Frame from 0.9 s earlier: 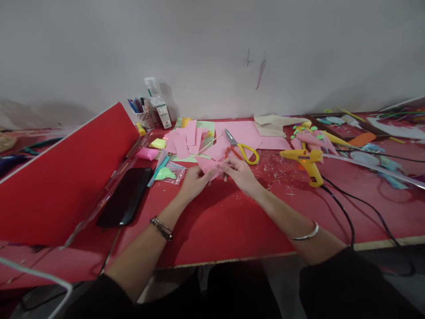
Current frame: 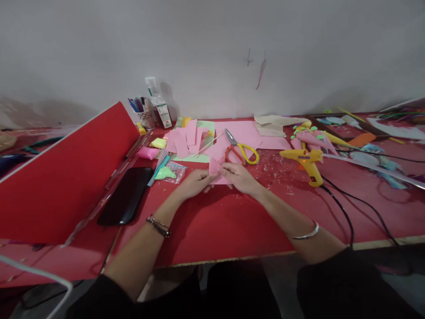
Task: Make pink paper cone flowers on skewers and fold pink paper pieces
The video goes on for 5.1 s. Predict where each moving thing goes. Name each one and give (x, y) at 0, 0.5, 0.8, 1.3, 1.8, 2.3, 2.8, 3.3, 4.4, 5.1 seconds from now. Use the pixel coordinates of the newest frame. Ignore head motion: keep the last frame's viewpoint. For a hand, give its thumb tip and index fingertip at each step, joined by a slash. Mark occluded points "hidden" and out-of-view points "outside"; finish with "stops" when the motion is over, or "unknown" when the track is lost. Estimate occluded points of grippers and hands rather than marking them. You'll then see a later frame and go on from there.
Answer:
left hand: (219, 175)/(208, 190) (205, 163)/(197, 177) (207, 162)/(202, 179) (205, 164)/(203, 180) (210, 168)/(208, 183) (214, 172)/(207, 186) (214, 169)/(206, 183) (213, 169)/(207, 183) (215, 169)/(217, 183) (220, 180)/(217, 176)
right hand: (216, 171)/(222, 180) (213, 171)/(223, 180) (213, 171)/(223, 179) (213, 183)/(208, 166) (217, 169)/(219, 173) (219, 168)/(222, 162) (216, 169)/(221, 173) (215, 170)/(222, 174) (217, 168)/(225, 171) (215, 173)/(219, 175)

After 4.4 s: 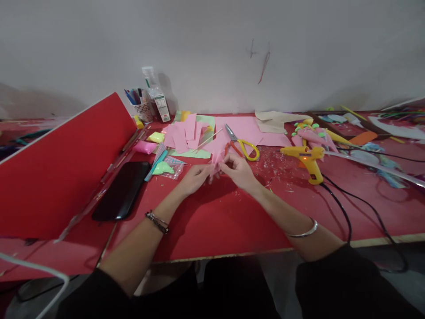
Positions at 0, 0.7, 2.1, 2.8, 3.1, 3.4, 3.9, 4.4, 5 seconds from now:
left hand: (215, 165)/(216, 179) (220, 176)/(216, 172) (217, 170)/(213, 175) (215, 167)/(212, 173) (211, 163)/(209, 168) (211, 162)/(209, 170) (213, 164)/(210, 170) (218, 171)/(214, 175) (216, 171)/(214, 175)
right hand: (217, 164)/(225, 167) (215, 169)/(219, 171) (222, 157)/(226, 166) (220, 159)/(221, 161) (219, 162)/(218, 161) (221, 161)/(219, 161) (219, 163)/(220, 156) (220, 164)/(221, 153) (215, 165)/(221, 175)

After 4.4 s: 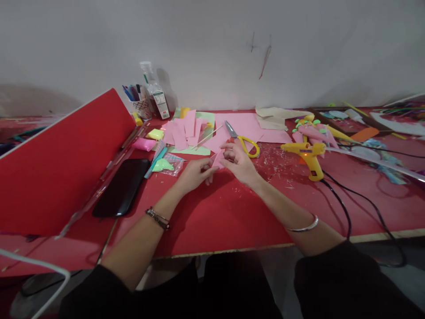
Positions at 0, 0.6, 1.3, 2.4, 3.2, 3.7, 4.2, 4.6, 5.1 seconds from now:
pink paper triangle: (218, 160) (216, 158) (218, 157) (217, 161) (211, 173) (211, 180) (211, 175) (209, 169) (205, 150)
left hand: (218, 167)/(214, 172) (216, 168)/(214, 171) (216, 164)/(209, 177) (211, 152)/(210, 163) (215, 167)/(209, 182) (217, 170)/(211, 186) (217, 167)/(211, 179) (210, 161)/(210, 168) (204, 158)/(205, 145)
right hand: (220, 160)/(221, 150) (214, 161)/(221, 171) (219, 156)/(222, 175) (216, 156)/(219, 171) (214, 169)/(221, 178) (220, 175)/(223, 179) (219, 172)/(226, 175) (220, 169)/(227, 174) (218, 142)/(212, 145)

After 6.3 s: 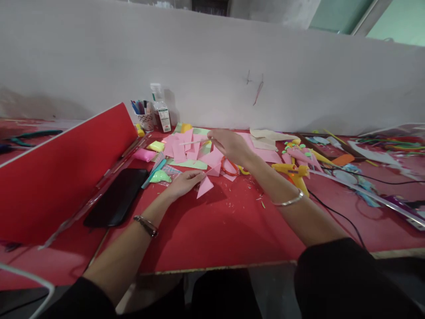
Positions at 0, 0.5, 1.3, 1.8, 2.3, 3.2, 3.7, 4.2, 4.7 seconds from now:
pink paper triangle: (205, 186) (208, 193) (212, 188) (214, 188) (213, 187) (216, 191) (219, 192) stops
wooden skewer: (210, 140) (222, 192) (230, 191) (232, 191) (233, 191) (227, 196) (230, 195) stops
left hand: (207, 174)/(201, 185) (215, 182)/(206, 190) (218, 187)/(210, 193) (220, 186)/(215, 192) (220, 195)/(214, 200) (223, 200)/(215, 202) (213, 200)/(212, 197) (217, 201)/(208, 199) (216, 198)/(210, 208)
right hand: (212, 141)/(208, 142) (223, 191)/(217, 191) (218, 194)/(223, 197) (215, 198)/(219, 194) (214, 200)/(219, 197) (217, 201)/(220, 206) (218, 200)/(213, 202) (220, 199)/(221, 205) (220, 199)/(212, 201)

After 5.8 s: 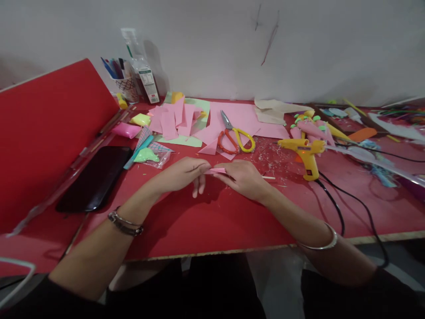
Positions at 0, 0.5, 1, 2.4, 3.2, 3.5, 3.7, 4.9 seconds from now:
wooden skewer: (239, 175) (238, 171) (239, 174) (240, 174) (245, 174) (245, 175) (244, 172) (258, 170)
left hand: (211, 167)/(208, 181) (211, 166)/(205, 171) (213, 163)/(203, 179) (216, 168)/(209, 178) (211, 159)/(204, 176) (217, 169)/(201, 174) (217, 164)/(201, 181) (215, 161)/(205, 178)
right hand: (213, 175)/(211, 173) (215, 171)/(213, 175) (217, 171)/(212, 172) (217, 172)/(214, 176) (217, 171)/(218, 174) (217, 172)/(217, 182) (217, 170)/(217, 173) (225, 165)/(224, 169)

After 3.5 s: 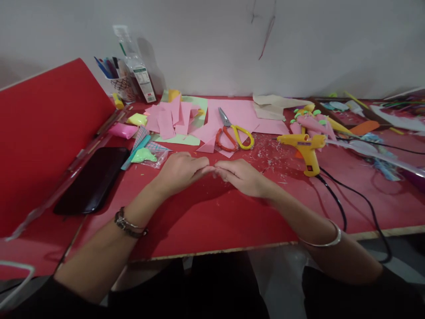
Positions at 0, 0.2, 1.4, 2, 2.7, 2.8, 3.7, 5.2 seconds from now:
wooden skewer: (244, 173) (242, 170) (256, 167) (257, 167) (248, 166) (246, 164) (249, 162) (223, 141)
left hand: (215, 167)/(199, 173) (214, 162)/(199, 179) (213, 159)/(203, 177) (212, 160)/(202, 177) (211, 156)/(205, 177) (209, 154)/(204, 174) unknown
right hand: (215, 170)/(215, 180) (215, 168)/(215, 171) (223, 163)/(222, 167) (222, 164)/(223, 168) (218, 164)/(219, 162) (220, 163)/(217, 156) (229, 159)/(223, 155) (207, 145)/(207, 145)

